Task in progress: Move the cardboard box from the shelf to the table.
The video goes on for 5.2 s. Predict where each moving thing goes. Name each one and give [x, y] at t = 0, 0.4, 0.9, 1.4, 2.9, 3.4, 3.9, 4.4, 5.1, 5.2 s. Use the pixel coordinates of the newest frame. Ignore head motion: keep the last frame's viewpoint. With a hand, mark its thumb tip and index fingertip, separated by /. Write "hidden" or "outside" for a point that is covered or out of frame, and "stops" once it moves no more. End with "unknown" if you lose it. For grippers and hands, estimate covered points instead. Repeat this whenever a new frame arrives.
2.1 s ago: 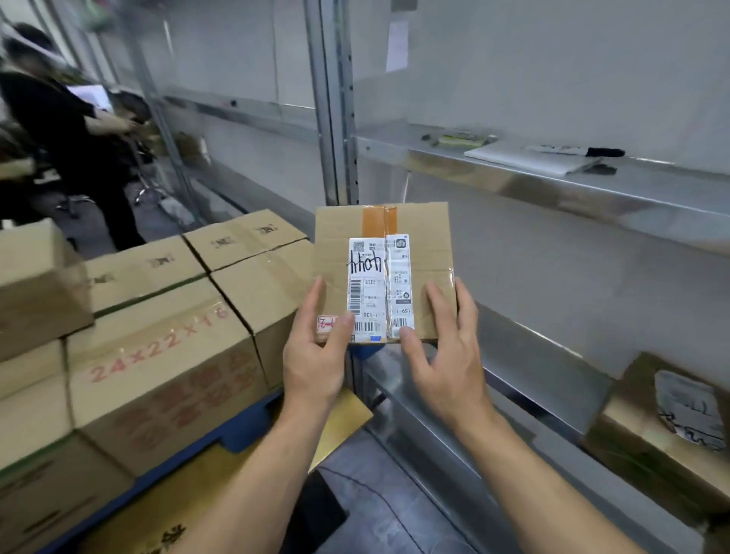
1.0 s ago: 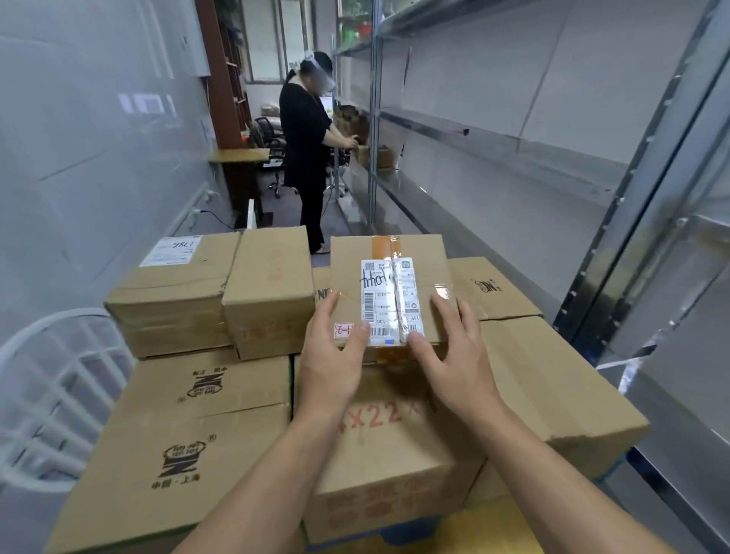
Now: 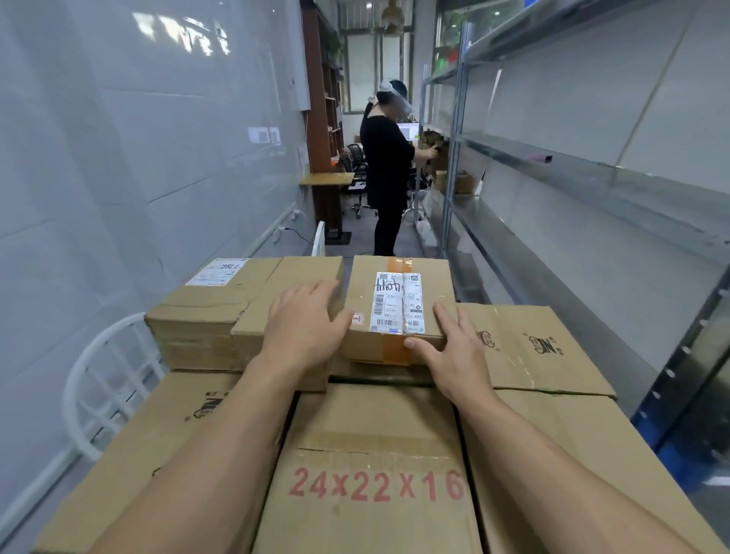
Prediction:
left hand: [344, 305]/[335, 279] [332, 308]/[331, 304] [329, 314]/[329, 300] [347, 304]/[341, 282] outside unknown
right hand: [408, 339]/[438, 300] [398, 325]/[425, 292] [393, 321]/[416, 291] [407, 315]/[431, 288] unknown

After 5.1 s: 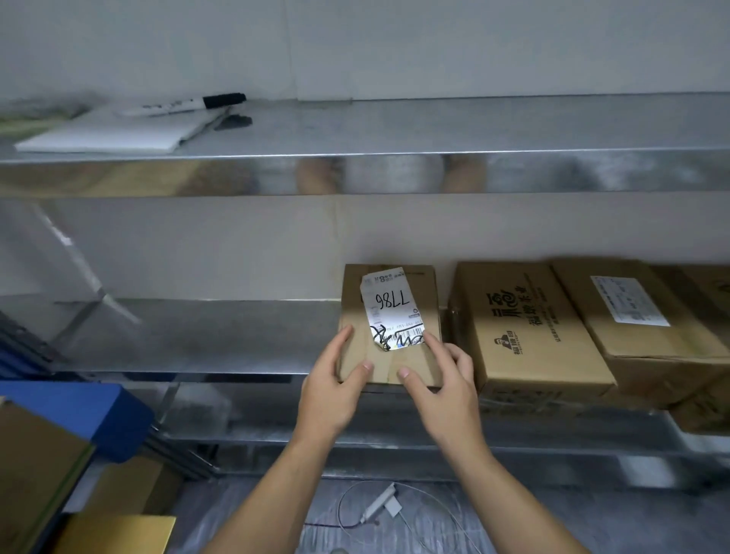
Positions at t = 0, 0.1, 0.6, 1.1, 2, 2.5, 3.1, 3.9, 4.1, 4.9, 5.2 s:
small cardboard box labeled 7786: [390, 323] [385, 323] [320, 336] [94, 356] outside outside outside outside outside outside outside
left hand: [368, 364]/[351, 326] [364, 367]/[345, 329] [300, 412]/[262, 366] [57, 476]/outside outside outside outside outside outside outside outside
right hand: [403, 369]/[423, 332] [397, 376]/[417, 334] [340, 411]/[361, 343] [132, 446]/[142, 351] outside outside outside outside outside outside outside

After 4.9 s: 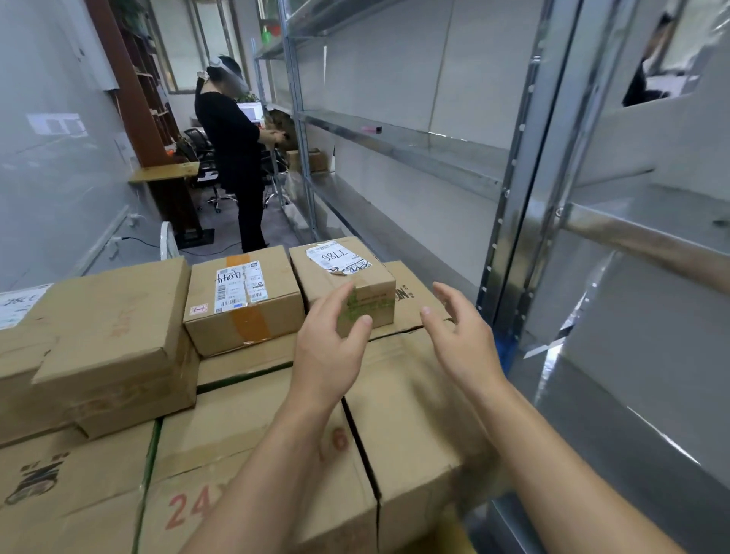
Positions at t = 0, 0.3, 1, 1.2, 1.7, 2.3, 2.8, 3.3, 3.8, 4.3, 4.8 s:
cardboard box with black Chinese tea logo: hidden hidden hidden hidden hidden hidden hidden hidden outside outside [693, 509]
left hand: [365, 317]/[355, 280] [422, 346]/[412, 302] outside outside unknown
right hand: [425, 307]/[431, 280] [481, 347]/[491, 316] outside outside unknown

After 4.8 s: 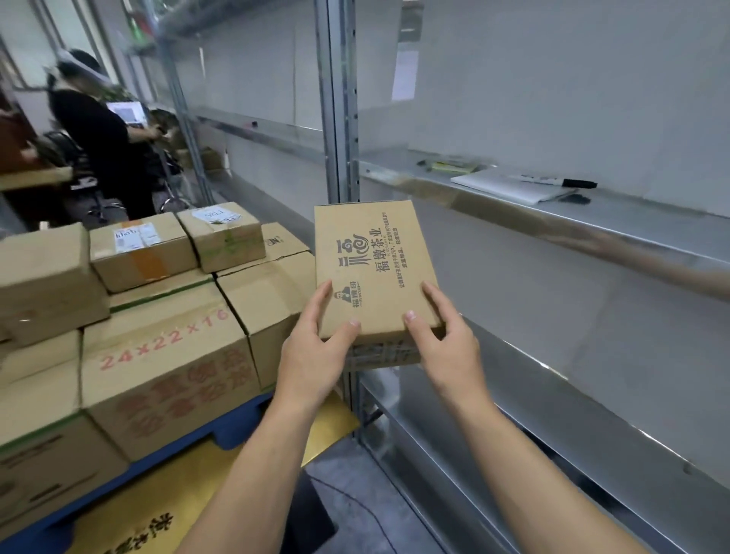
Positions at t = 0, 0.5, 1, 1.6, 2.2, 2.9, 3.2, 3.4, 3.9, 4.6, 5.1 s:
cardboard box with black Chinese tea logo: [374, 276] [327, 229] [305, 219] [297, 216] [288, 219] stops
left hand: [355, 316]/[328, 275] [308, 249]/[284, 222] [288, 226]/[269, 206] [292, 215]/[270, 203] [278, 212]/[261, 198] [260, 231]/[248, 215] [260, 231]/[248, 216] [263, 229]/[248, 213] [273, 203]/[255, 187] [289, 242]/[282, 218] [416, 300]/[414, 267]
right hand: [409, 312]/[424, 279] [352, 240]/[366, 218] [325, 217]/[334, 201] [321, 204]/[327, 196] [316, 199]/[317, 191] [311, 195]/[311, 188] [312, 196]/[312, 188] [312, 194]/[312, 185] [324, 191]/[318, 183] [345, 237]/[350, 218] [480, 317]/[489, 295]

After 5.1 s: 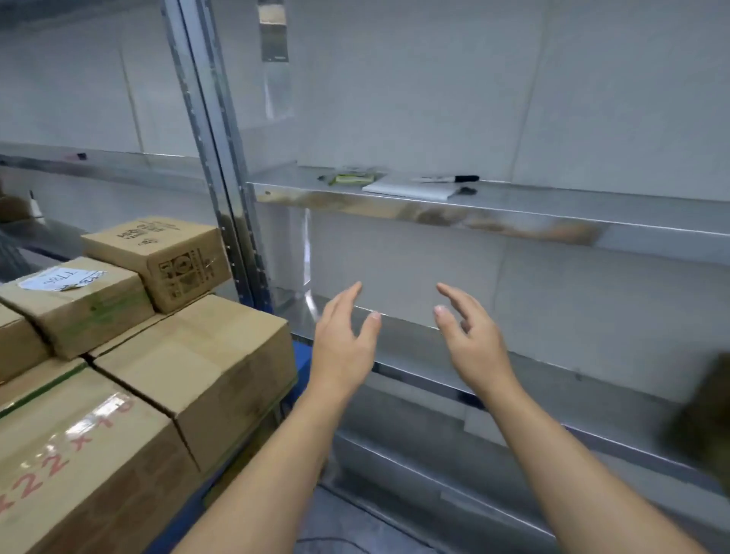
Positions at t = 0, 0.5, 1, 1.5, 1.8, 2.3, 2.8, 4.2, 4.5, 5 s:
cardboard box with white printed label and red stamp: [705, 417] [705, 417] [705, 417] [718, 435] [701, 436] [696, 412] [651, 419] outside hidden outside
left hand: [375, 310]/[360, 279] [712, 426]/[682, 373] outside outside outside outside outside unknown
right hand: [438, 309]/[434, 286] outside outside outside outside outside outside unknown

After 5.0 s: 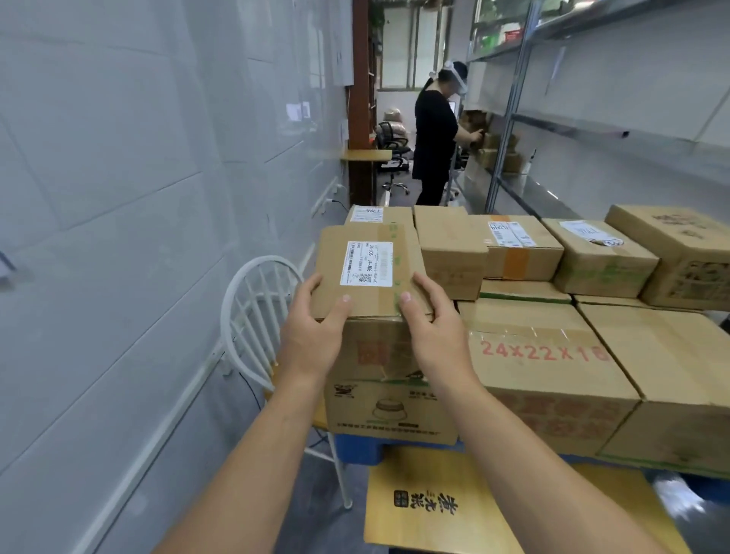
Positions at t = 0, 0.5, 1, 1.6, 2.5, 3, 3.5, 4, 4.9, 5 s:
cardboard box with white printed label and red stamp: [371, 291] [359, 282] [355, 286] [349, 289] hidden hidden hidden hidden hidden hidden
left hand: [344, 294]/[321, 270] [342, 270]/[330, 253] [346, 275]/[329, 254] [388, 292]/[381, 252] unknown
right hand: [405, 293]/[414, 269] [399, 274]/[413, 262] [403, 277]/[411, 265] [464, 316]/[477, 289] unknown

